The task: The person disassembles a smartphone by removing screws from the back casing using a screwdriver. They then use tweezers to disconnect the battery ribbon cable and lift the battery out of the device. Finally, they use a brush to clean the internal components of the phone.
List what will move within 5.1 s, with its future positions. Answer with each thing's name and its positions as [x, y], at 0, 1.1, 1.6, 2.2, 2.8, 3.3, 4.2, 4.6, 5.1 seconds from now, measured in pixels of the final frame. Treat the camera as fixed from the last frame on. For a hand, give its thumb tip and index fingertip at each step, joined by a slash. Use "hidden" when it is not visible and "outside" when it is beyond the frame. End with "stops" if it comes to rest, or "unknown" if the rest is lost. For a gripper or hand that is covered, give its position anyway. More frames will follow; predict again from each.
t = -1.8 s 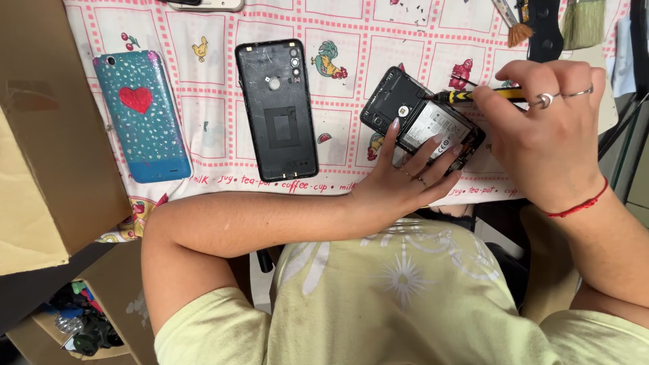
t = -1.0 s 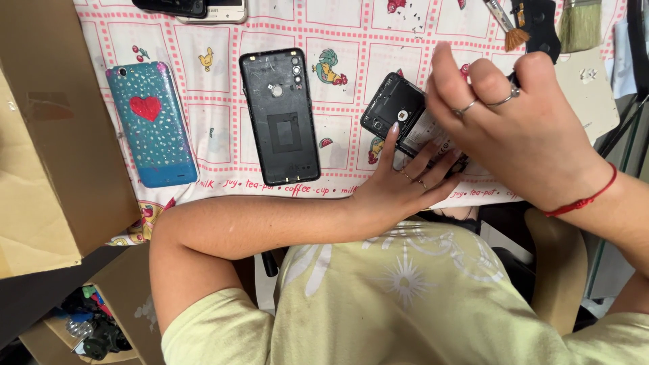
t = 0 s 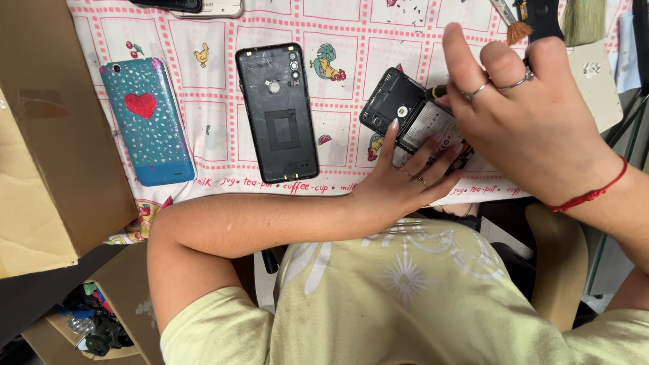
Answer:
opened black smartphone with exposed battery: [421, 123] [421, 122] [420, 124] [419, 128] [416, 128] [409, 133] stops
black and yellow screwdriver: [477, 81] [476, 84] [478, 85] [481, 90] [477, 92] [472, 102] [475, 102] [474, 103] [478, 95]
right hand: [445, 76]/[466, 69] [471, 82]/[464, 81] [453, 89]/[463, 70] [477, 98]/[461, 77] [467, 97]/[458, 91] [459, 110]/[458, 103] [456, 110]/[445, 105] [470, 118]/[449, 111] [463, 102]/[446, 84]

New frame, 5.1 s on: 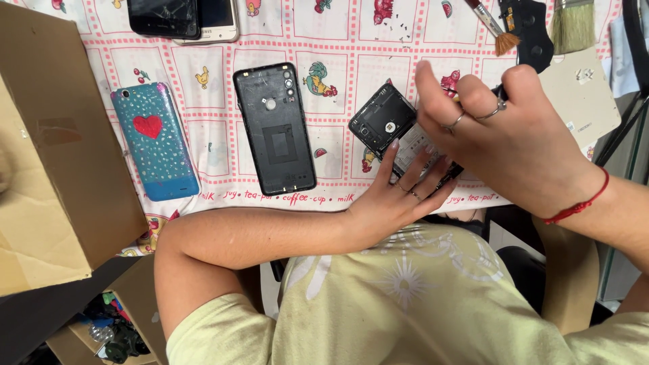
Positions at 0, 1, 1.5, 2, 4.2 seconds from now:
opened black smartphone with exposed battery: [406, 140] [405, 139] [406, 139] [405, 138] [419, 120]
black and yellow screwdriver: [464, 100] [462, 105] [463, 107] [464, 102] [557, 46]
left hand: [424, 192]/[456, 179] [425, 192]/[457, 177] [424, 192]/[457, 177] [426, 191]/[457, 177] [422, 189]/[476, 163]
right hand: [450, 108]/[433, 91] [450, 115]/[436, 88] [447, 116]/[438, 110] [447, 107]/[447, 108] outside

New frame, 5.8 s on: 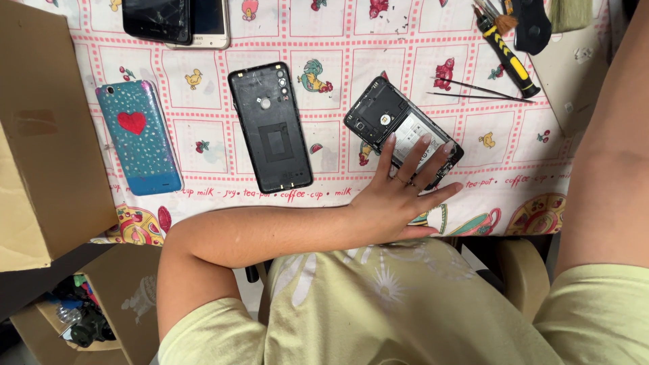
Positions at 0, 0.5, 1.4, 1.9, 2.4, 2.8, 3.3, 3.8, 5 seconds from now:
opened black smartphone with exposed battery: [403, 133] [401, 140] [399, 144] [396, 143] [390, 139] [368, 144] [367, 151] stops
black and yellow screwdriver: [505, 55] [505, 55] [505, 55] [505, 55] [505, 55] [505, 55] [505, 55] [501, 69] [432, 113]
left hand: [438, 225]/[461, 183] [430, 231]/[457, 194] [432, 239]/[459, 229] [437, 242]/[462, 230] [436, 240]/[462, 230] [430, 233]/[460, 236] [432, 240]/[461, 237] stops

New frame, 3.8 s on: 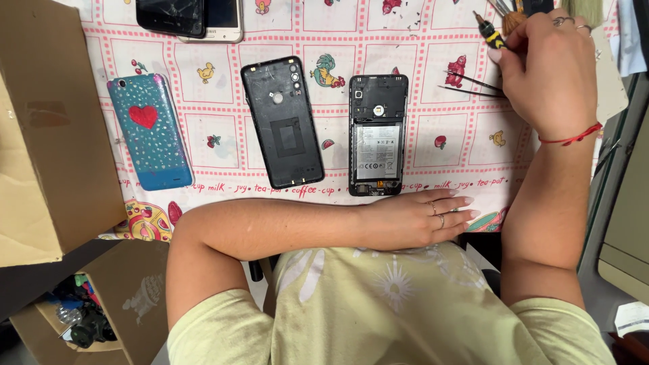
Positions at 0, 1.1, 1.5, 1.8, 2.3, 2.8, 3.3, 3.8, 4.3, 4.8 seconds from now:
black and yellow screwdriver: [510, 56] [448, 93] [450, 94] [450, 95] [435, 104] [419, 101] [425, 102] [425, 116] [432, 85] [476, 45]
right hand: [503, 49]/[518, 45] [465, 78]/[457, 82] [467, 79]/[461, 81] [467, 82]/[460, 83] [437, 104]/[419, 91] [419, 116]/[401, 95] [408, 129]/[418, 95] [402, 137]/[406, 118] [421, 90]/[418, 80] [448, 46]/[464, 25]

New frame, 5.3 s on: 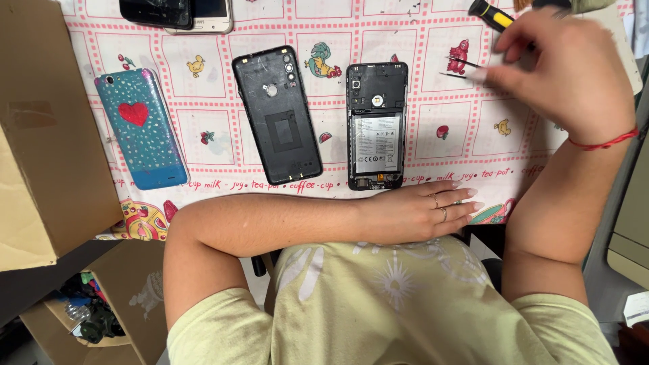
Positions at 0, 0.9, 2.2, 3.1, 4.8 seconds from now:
black tweezers: [497, 76] [468, 69] [450, 97] [451, 99] [462, 26]
left hand: [440, 226]/[468, 219] [442, 225]/[470, 218] [440, 226]/[470, 218] [424, 225]/[470, 178] [444, 192]/[460, 183]
right hand: [484, 68]/[507, 53] [448, 77]/[436, 63] [437, 104]/[428, 101] [441, 105]/[447, 108] unknown

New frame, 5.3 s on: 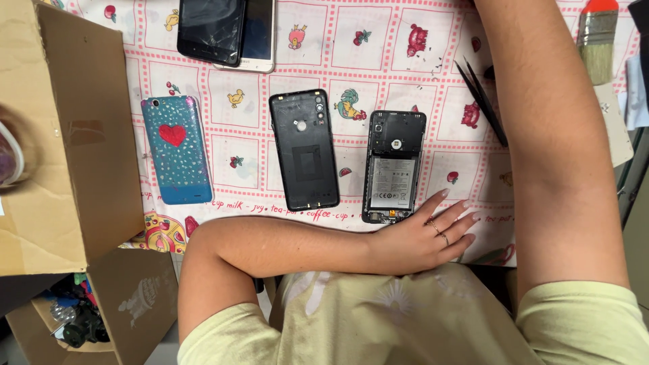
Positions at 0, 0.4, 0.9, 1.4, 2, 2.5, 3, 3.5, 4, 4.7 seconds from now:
opened black smartphone with exposed battery: [393, 166] [393, 166] [393, 166] [393, 166] [393, 166] [394, 161] [389, 167] [404, 189] [402, 185] [403, 182]
flat black pry tool: [558, 59] [558, 59] [558, 59] [558, 59] [558, 59] [564, 66] [610, 70] [510, 150] [499, 184] [479, 176]
left hand: [455, 244]/[472, 238] [446, 251]/[473, 236] [445, 247]/[475, 232] [447, 244]/[474, 234] [428, 180]/[427, 153] [404, 172]/[390, 96] [401, 178]/[373, 105] [420, 187]/[410, 147] [410, 182]/[405, 144] [409, 180]/[404, 132]

